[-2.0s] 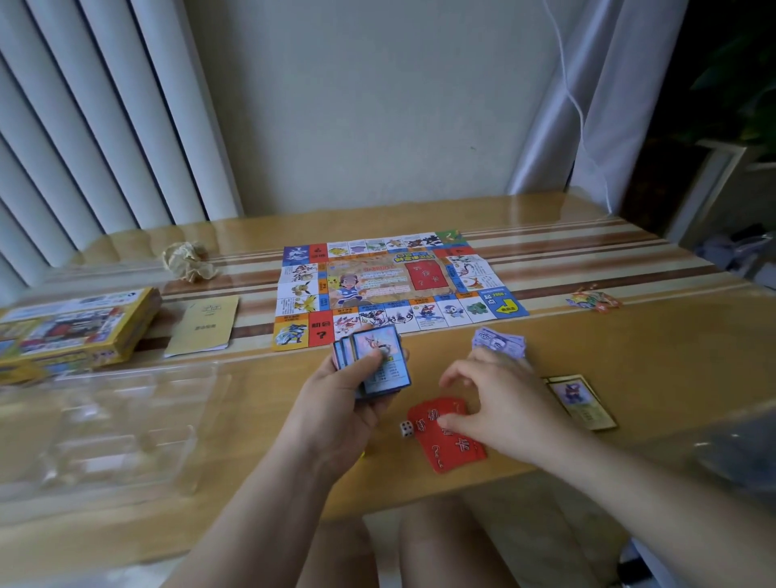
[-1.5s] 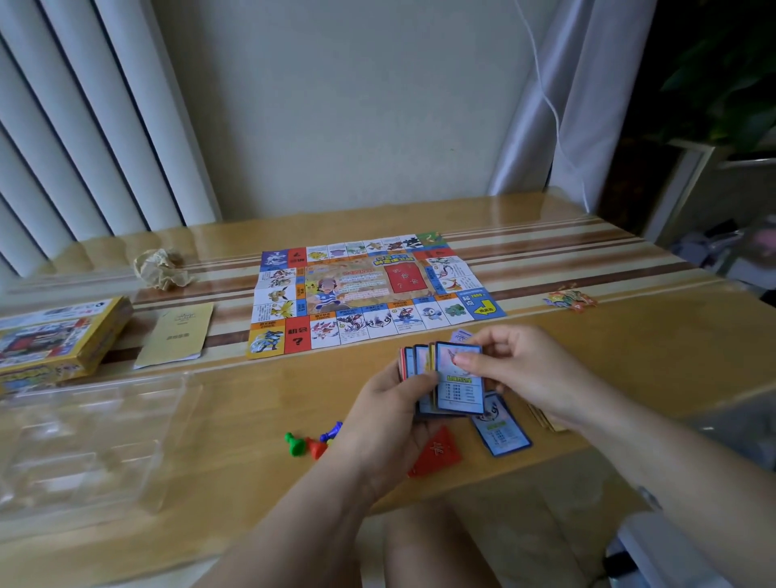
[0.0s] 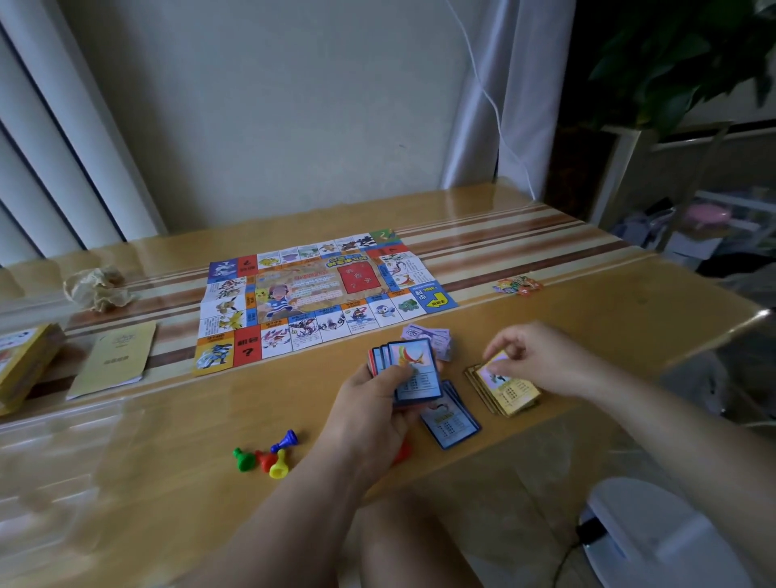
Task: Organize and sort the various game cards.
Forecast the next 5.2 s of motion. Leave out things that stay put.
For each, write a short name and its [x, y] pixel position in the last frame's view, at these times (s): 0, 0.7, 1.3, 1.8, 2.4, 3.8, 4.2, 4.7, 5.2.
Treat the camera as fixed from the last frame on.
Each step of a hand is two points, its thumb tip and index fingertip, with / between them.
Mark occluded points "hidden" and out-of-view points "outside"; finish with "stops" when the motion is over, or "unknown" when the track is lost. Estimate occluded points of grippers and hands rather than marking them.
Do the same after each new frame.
stack of mixed game cards: [406, 371] [383, 374] [373, 373] [368, 369] [347, 369] [317, 389] [309, 385] [302, 371] [280, 381]
bunch of blue property cards: [415, 370] [435, 367] [428, 373] [426, 367] [442, 408] [448, 421] stops
bunch of red chance cards: hidden hidden hidden hidden [345, 369] [363, 383] [356, 382] [357, 379] [387, 390]
left hand: [414, 363]/[415, 352] [396, 367]/[401, 352] [401, 365]/[401, 356] [399, 363]/[396, 358] [348, 364]/[367, 349] [330, 371]/[349, 366] [335, 361]/[337, 351] [331, 359]/[333, 349] [282, 351]/[304, 351]
right hand: [483, 370]/[482, 363] [426, 357]/[425, 345] [409, 364]/[406, 344] [410, 356]/[409, 327] [419, 396]/[415, 369] [365, 361]/[364, 370] [360, 360]/[354, 360] [356, 355]/[351, 353] [380, 369]/[370, 356]

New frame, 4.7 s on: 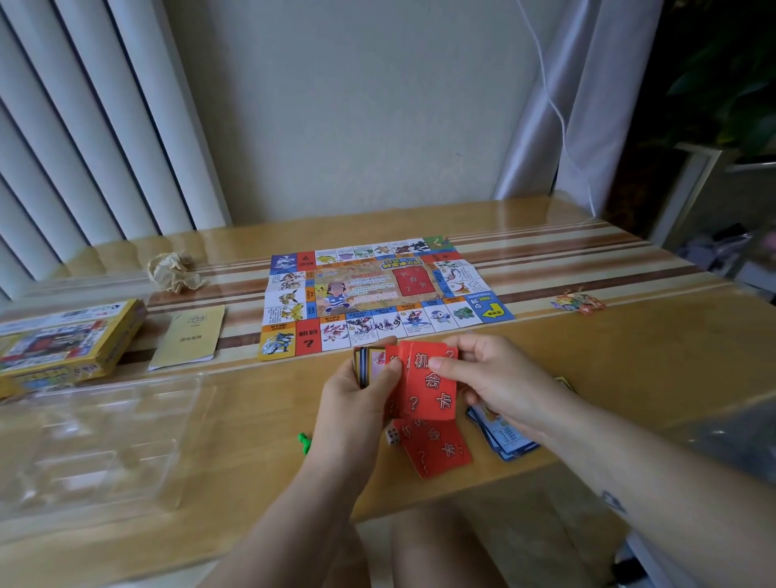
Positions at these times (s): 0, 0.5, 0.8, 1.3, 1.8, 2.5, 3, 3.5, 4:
stack of mixed game cards: [371, 367] [348, 374] [349, 375] [377, 376] [458, 373] [479, 384] [453, 381] [438, 377] [489, 381]
bunch of red chance cards: [427, 381] [454, 394] [435, 430] [448, 451] stops
yellow property card: hidden [351, 375] [351, 375] [382, 376] [505, 353] [578, 415] stops
blue property card: hidden hidden hidden hidden [463, 372] [491, 382] [510, 380] [516, 430] [516, 430]
yellow property card: hidden hidden hidden hidden hidden hidden [460, 381] [446, 378] [533, 376]
left hand: [400, 358]/[402, 349] [353, 346]/[371, 348] [352, 353]/[371, 350] [384, 374]/[400, 353] [467, 366]/[479, 356] [493, 381]/[495, 365] [455, 368]/[471, 363] [442, 366]/[458, 357] [497, 373]/[517, 365]
right hand: [424, 357]/[419, 355] [444, 373]/[435, 360] [426, 402]/[413, 382] [422, 372]/[419, 360] [492, 339]/[487, 347] [516, 360]/[516, 348] [496, 362]/[496, 361] [484, 370]/[489, 361] [515, 356]/[519, 349]

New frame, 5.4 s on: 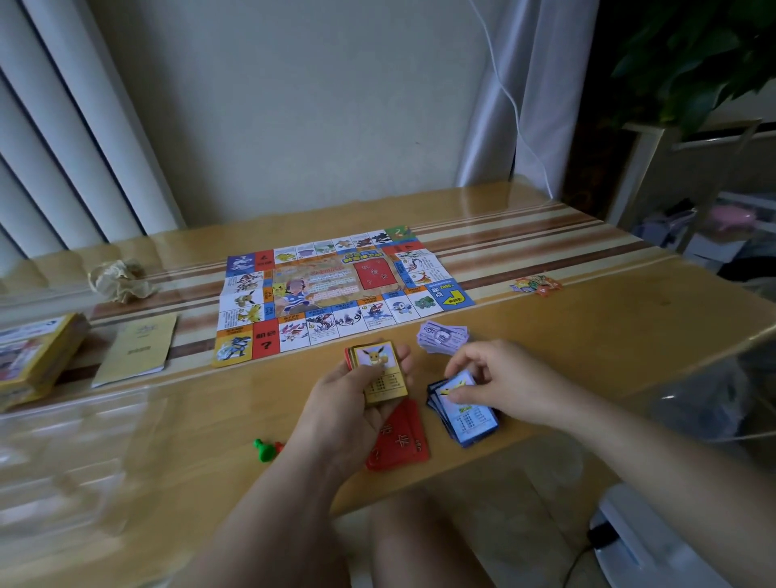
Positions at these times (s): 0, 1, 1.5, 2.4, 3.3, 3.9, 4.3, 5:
stack of mixed game cards: [377, 371] [419, 369] [416, 361] [408, 368] [378, 395] [362, 392] [394, 423] [386, 430]
bunch of yellow property cards: [380, 371] [476, 366] [473, 366] [518, 385] stops
blue property card: hidden hidden [421, 355] [428, 369] [457, 411] stops
stack of play money: [443, 337] [443, 337] [443, 337] [443, 337] [443, 337] [443, 337] [443, 337] [427, 336]
white die: [348, 433] [348, 433] hidden hidden hidden hidden [346, 435] [305, 441]
left hand: [385, 363]/[401, 348] [455, 369]/[458, 358] [448, 355]/[454, 354] [431, 352]/[433, 349] [391, 376]/[388, 340] [352, 375]/[377, 370] [346, 422]/[358, 395] [321, 434]/[322, 417]
right hand: [442, 394]/[445, 379] [460, 346]/[459, 343] [459, 342]/[452, 344] [473, 332]/[468, 323] [378, 361]/[380, 354] [363, 360]/[364, 363] [375, 389]/[374, 385] [401, 333]/[410, 306]

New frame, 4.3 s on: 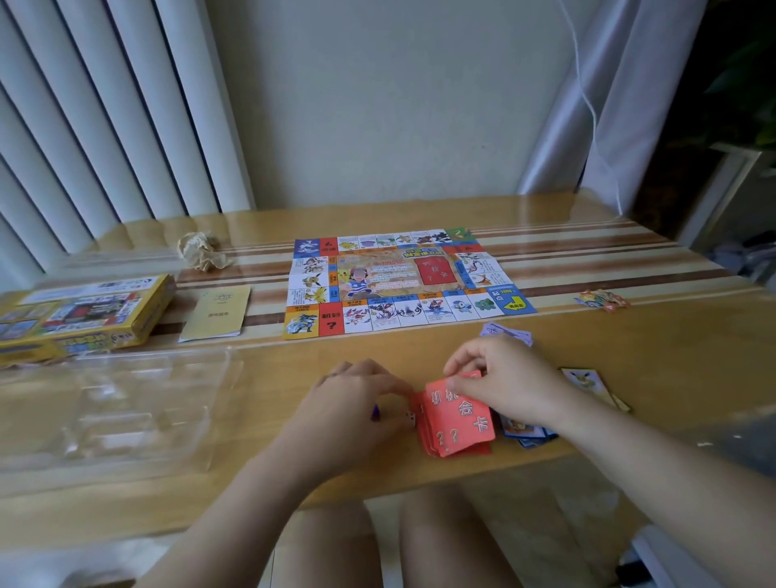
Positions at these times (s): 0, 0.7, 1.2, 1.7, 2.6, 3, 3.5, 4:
stack of play money: [507, 335] [493, 336] [504, 343] [507, 346] [503, 345] [498, 341] [417, 286] [399, 307]
white die: [411, 418] [370, 418] hidden hidden hidden [368, 420] stops
left hand: [412, 406]/[423, 383] [386, 414]/[386, 398] [425, 384]/[427, 367] [458, 356]/[457, 352] [458, 359]/[459, 353] [449, 350]/[459, 341] [433, 286]/[448, 281] [402, 301]/[415, 306]
right hand: [440, 380]/[441, 376] [466, 330]/[475, 305] [487, 363]/[503, 326] [488, 362]/[510, 340] [487, 361]/[498, 343] [484, 356]/[495, 345] [393, 288]/[399, 275] [389, 358]/[382, 238]

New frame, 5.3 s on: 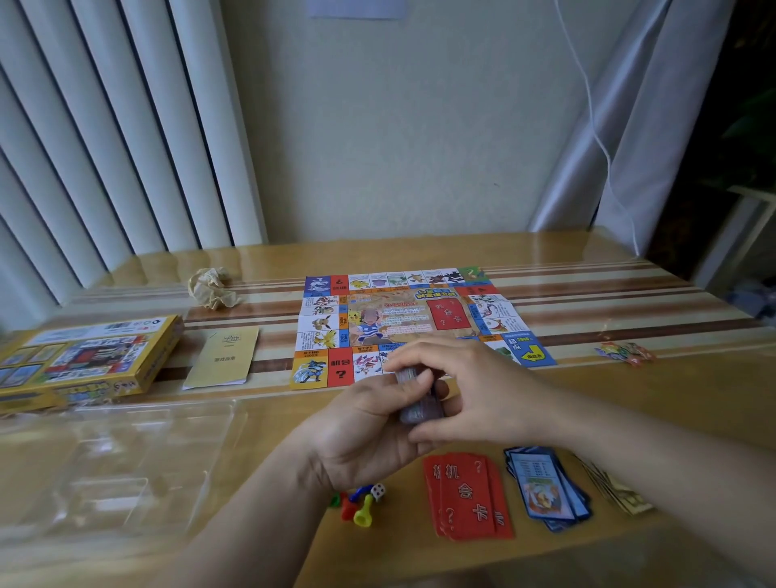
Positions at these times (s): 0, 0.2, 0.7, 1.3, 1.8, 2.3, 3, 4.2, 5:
stack of play money: [418, 395] [427, 388] [507, 362] [625, 374] [647, 388] [639, 381] [626, 379] stops
purple play money notes: hidden hidden hidden [692, 371] [731, 384] [730, 379] [717, 376] [745, 418] [745, 418]
green play money notes: hidden hidden hidden hidden hidden hidden [622, 372] [624, 376] [661, 379]
left hand: [445, 374]/[464, 377] [459, 378]/[480, 380] [521, 365]/[543, 356] [644, 373]/[659, 365] [681, 393]/[682, 383] [668, 388]/[672, 380] [660, 385]/[657, 380] [635, 374]/[643, 371] [653, 383]/[666, 376]
right hand: [405, 435]/[377, 366] [411, 431]/[382, 342] [507, 381]/[493, 293] [631, 365]/[645, 365] [667, 370]/[659, 369] [663, 367]/[661, 366] [654, 363]/[647, 362] [657, 388]/[656, 354] [647, 370]/[641, 368]

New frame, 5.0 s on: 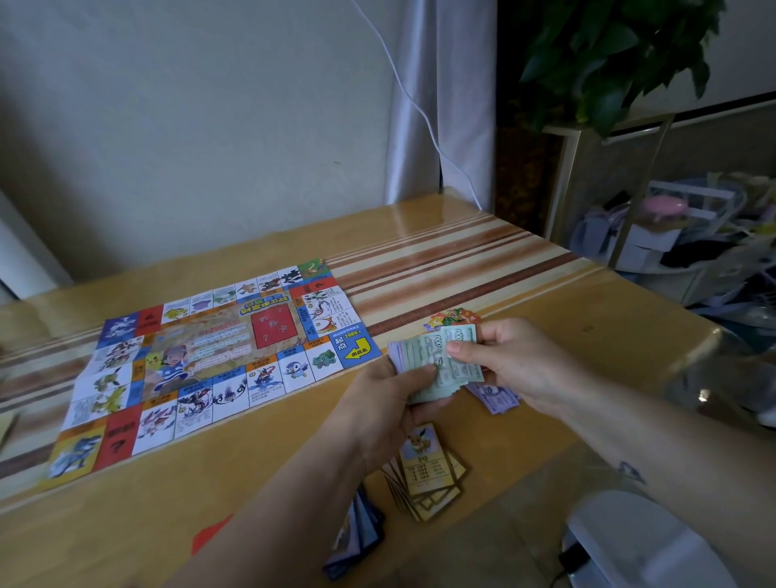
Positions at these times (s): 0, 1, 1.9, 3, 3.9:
stack of play money: [416, 366] [420, 360] [419, 362] [411, 364] [435, 371]
green play money notes: [451, 356] [464, 349] [463, 350] [538, 330] [517, 349]
left hand: [440, 365]/[450, 354] [439, 351]/[452, 347] [439, 354]/[448, 349] [434, 350]/[435, 348] [442, 375]/[453, 365]
right hand: [441, 348]/[438, 347] [454, 340]/[452, 350] [451, 344]/[448, 347] [527, 328]/[524, 307] [519, 331]/[523, 301]

